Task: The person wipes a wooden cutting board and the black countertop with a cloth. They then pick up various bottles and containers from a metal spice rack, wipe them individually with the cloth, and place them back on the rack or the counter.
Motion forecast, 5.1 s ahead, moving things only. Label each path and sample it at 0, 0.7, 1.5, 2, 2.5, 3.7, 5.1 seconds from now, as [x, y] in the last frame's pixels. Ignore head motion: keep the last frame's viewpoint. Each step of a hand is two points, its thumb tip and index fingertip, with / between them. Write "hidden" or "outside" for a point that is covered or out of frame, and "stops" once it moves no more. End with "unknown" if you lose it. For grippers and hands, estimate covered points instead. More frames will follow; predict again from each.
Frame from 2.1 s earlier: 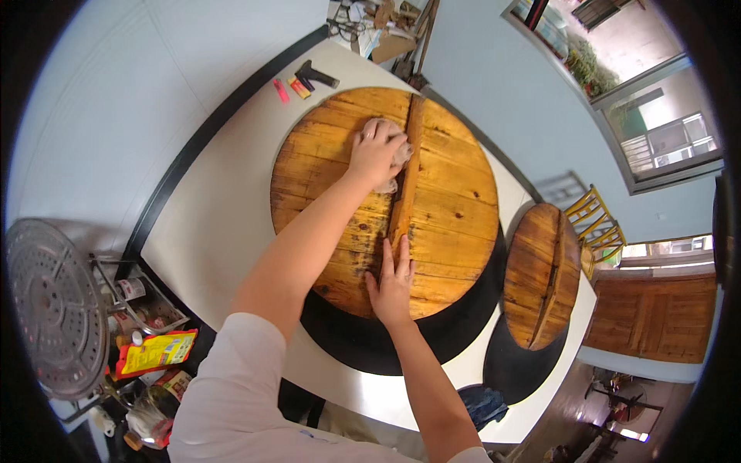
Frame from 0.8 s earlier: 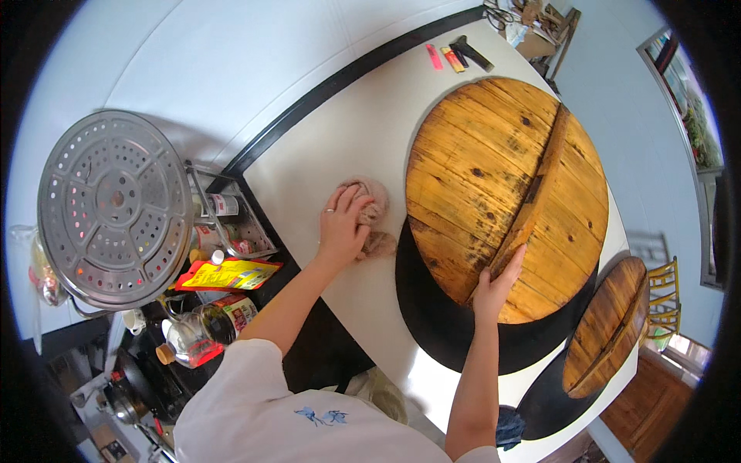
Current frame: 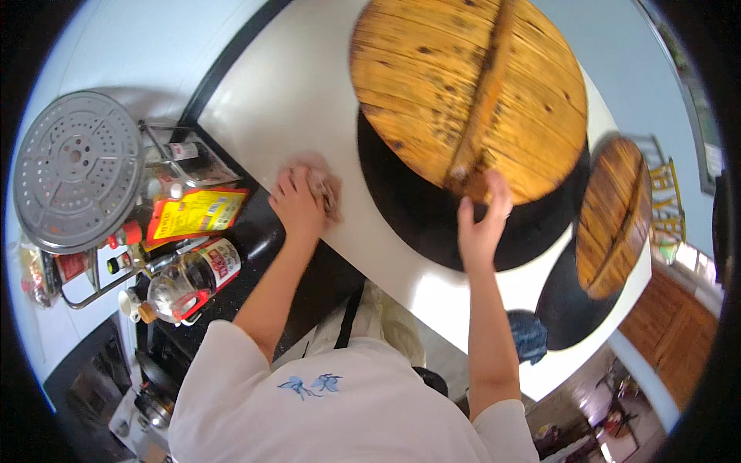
pinkish-beige wiping cloth: [316, 189] [505, 298] [510, 332] [379, 244] [242, 309] [249, 340] [244, 322]
dark blue cloth: [527, 336] [530, 362] [552, 364] [544, 373] stops
white lidded mug: hidden [178, 302] [178, 302] [178, 302] [178, 302] [178, 302] [181, 286]
left hand: [314, 191]/[303, 170] [514, 301]/[519, 277] [507, 353]/[525, 351] [381, 265]/[389, 242] [245, 318]/[240, 304] [232, 339]/[236, 328] [207, 287]/[209, 283]
right hand: [469, 200]/[489, 172] [479, 350]/[495, 336] [533, 364]/[542, 361] [491, 353]/[494, 347] [380, 345]/[372, 343] [250, 335]/[236, 319] [255, 352]/[237, 336]

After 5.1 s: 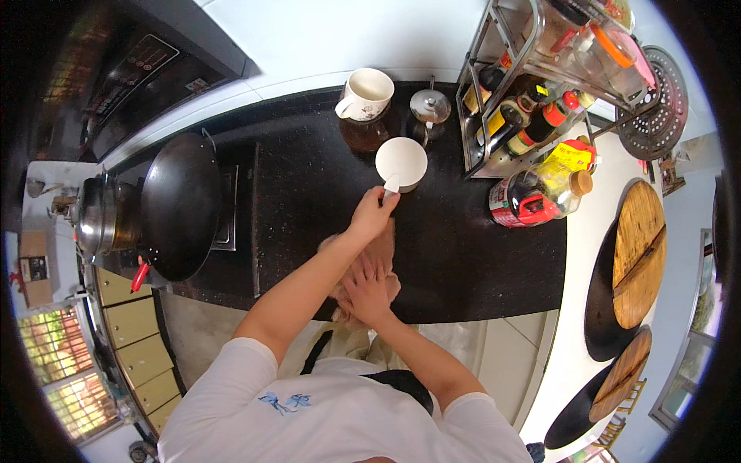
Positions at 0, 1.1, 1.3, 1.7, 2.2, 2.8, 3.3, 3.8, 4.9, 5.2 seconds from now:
pinkish-beige wiping cloth: [370, 260] [432, 219] [363, 249] [405, 283] [397, 257] [373, 130] [376, 173] [460, 270] [425, 254] [422, 148]
white lidded mug: [401, 164] [277, 199] stops
brown jar with a cream cup on top: [367, 108] [367, 108] [367, 108] [367, 108] [369, 110] [276, 106] [316, 103] [334, 111] [333, 104] [333, 104]
small steel oil pot: [428, 111] [428, 111] [428, 111] [428, 111] [428, 111] [428, 111] [428, 111] [428, 111] [409, 151] [347, 194]
left hand: [394, 195]/[388, 193] [298, 256]/[290, 238] [341, 150]/[323, 117] [361, 135]/[335, 120] [385, 133]/[393, 142] [273, 145]/[283, 161] [311, 135]/[319, 150] [325, 139]/[332, 152] [385, 183]/[387, 199] [327, 239]/[339, 254]
right hand: [342, 299]/[346, 267] [426, 226]/[436, 200] [359, 277]/[354, 253] [401, 308]/[398, 285] [386, 287]/[377, 265] [362, 118]/[368, 102] [371, 186]/[359, 166] [452, 278]/[463, 258] [413, 265]/[414, 240] [424, 141]/[434, 121]

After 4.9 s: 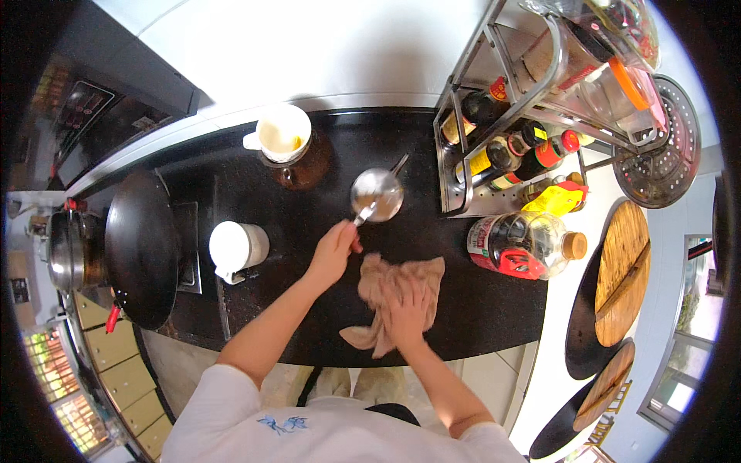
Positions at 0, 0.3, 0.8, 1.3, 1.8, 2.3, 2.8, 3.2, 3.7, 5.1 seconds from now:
pinkish-beige wiping cloth: [396, 295] [393, 179] [375, 213] [386, 179] [392, 248] [476, 300] [549, 256] [511, 307] [459, 259] [496, 296]
small steel oil pot: [376, 196] [307, 252] [277, 258] [293, 263] [338, 193] [373, 158] stops
large plastic bottle with red handle: [519, 244] [519, 244] [519, 244] [519, 244] [519, 244] [519, 244] [519, 244] [509, 239] [455, 301] [427, 296]
left hand: [352, 226]/[354, 241] [291, 292]/[305, 305] [270, 296]/[286, 309] [282, 300]/[296, 317] [318, 223]/[328, 243] [349, 177]/[354, 190] [421, 271]/[423, 253] [498, 271]/[489, 249] [443, 328]/[434, 260] [416, 336]/[381, 281]
right hand: [385, 306]/[384, 282] [395, 171]/[407, 149] [368, 225]/[366, 202] [384, 177]/[387, 163] [388, 251]/[384, 231] [481, 301]/[496, 284] [559, 251]/[573, 247] [524, 303]/[525, 286] [456, 273]/[448, 250] [487, 313]/[500, 291]

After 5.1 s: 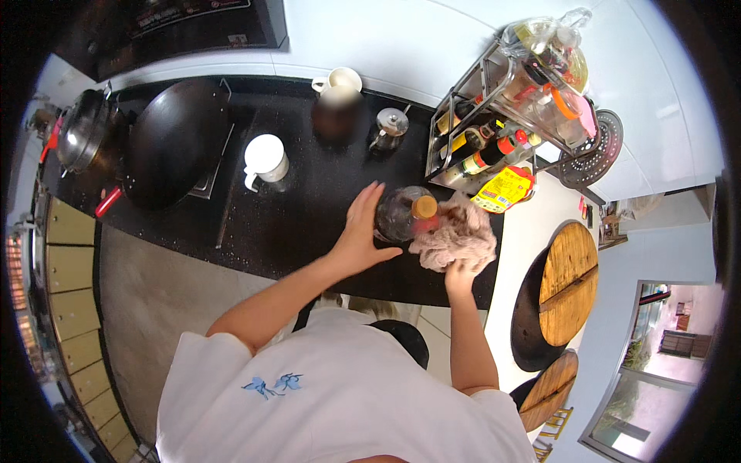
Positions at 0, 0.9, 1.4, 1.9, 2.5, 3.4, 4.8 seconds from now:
pinkish-beige wiping cloth: [456, 235] [419, 238] [417, 237] [409, 198] [428, 184] [421, 185] [491, 249]
white lidded mug: [266, 159] [262, 161] [327, 158] [347, 145] [352, 140] stops
large plastic bottle with red handle: [408, 215] [400, 218] [408, 207] [408, 165] [402, 146] [411, 144] [409, 143]
left hand: [394, 247]/[382, 187] [261, 180]/[239, 161] [314, 177]/[304, 160] [340, 168]/[322, 143] [394, 165]/[382, 123] [390, 167]/[386, 125] [480, 207]/[475, 186]
right hand: [449, 248]/[460, 232] [420, 226]/[424, 203] [422, 225]/[432, 208] [416, 189]/[410, 182] [417, 188]/[439, 158] [398, 188]/[430, 159] [495, 260]/[503, 241]

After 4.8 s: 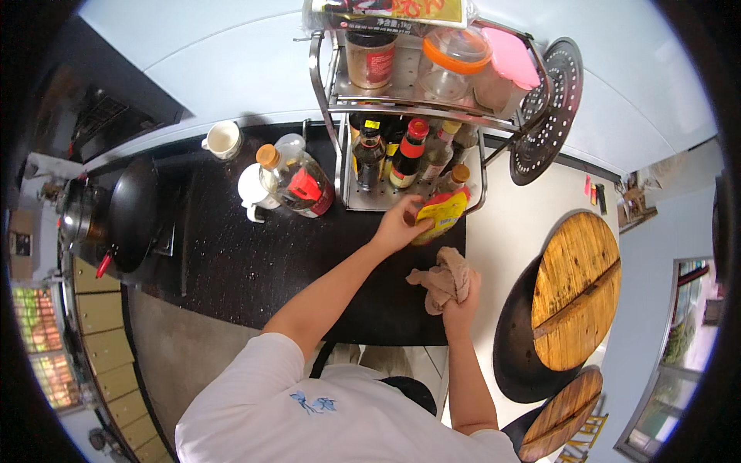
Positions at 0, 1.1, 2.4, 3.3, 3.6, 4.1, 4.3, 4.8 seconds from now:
pinkish-beige wiping cloth: [442, 279] [390, 272] [415, 266] [421, 290] [415, 249] [444, 244] [448, 274] [459, 290]
red and yellow spouted pouch: [440, 214] [327, 276] [348, 276] [300, 256] [259, 220] [282, 251] stops
left hand: [428, 226]/[421, 200] [319, 277]/[325, 267] [358, 295]/[332, 265] [290, 268]/[281, 250] [257, 241]/[249, 227] [323, 264]/[317, 247] [419, 239]/[410, 205] [453, 203]/[438, 181]
right hand: [449, 291]/[458, 267] [389, 290]/[380, 267] [410, 275]/[412, 257] [425, 294]/[428, 282] [404, 245]/[414, 229] [439, 256]/[447, 242] [443, 287]/[450, 272] [461, 301]/[471, 285]

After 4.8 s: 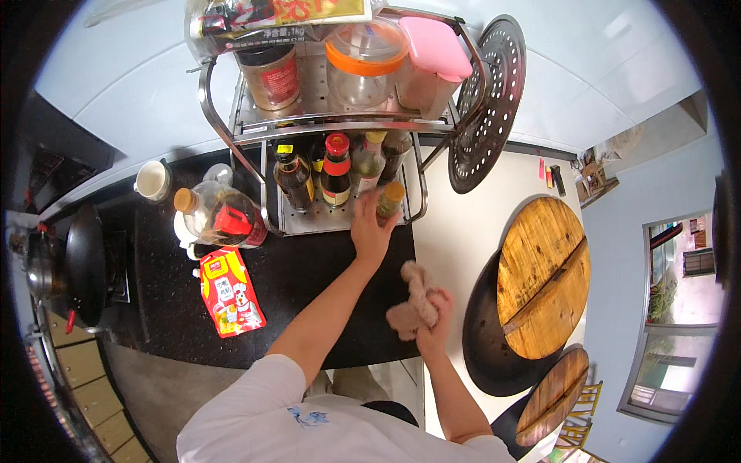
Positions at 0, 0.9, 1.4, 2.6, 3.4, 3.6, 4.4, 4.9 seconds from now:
pinkish-beige wiping cloth: [415, 303] [381, 279] [396, 286] [391, 305] [375, 287] [376, 286] [359, 291] [374, 286]
small glass bottle with yellow cap: [389, 201] [372, 287] [398, 279] [430, 246] stops
dark sauce bottle with red cap: [336, 170] [336, 170] [336, 170] [343, 158] [358, 269] [356, 267] [366, 268] [365, 265]
left hand: [397, 213]/[377, 193] [362, 299]/[363, 271] [391, 290]/[393, 262] [356, 169]/[328, 140] [363, 285]/[361, 255] [350, 289]/[350, 251] [342, 293]/[343, 266] [366, 287]/[370, 255]
right hand: [418, 314]/[426, 298] [384, 280]/[384, 270] [389, 293]/[405, 269] [388, 310]/[400, 292] [365, 300]/[380, 257] [364, 299]/[381, 254] [362, 291]/[376, 261] [356, 277]/[369, 255]

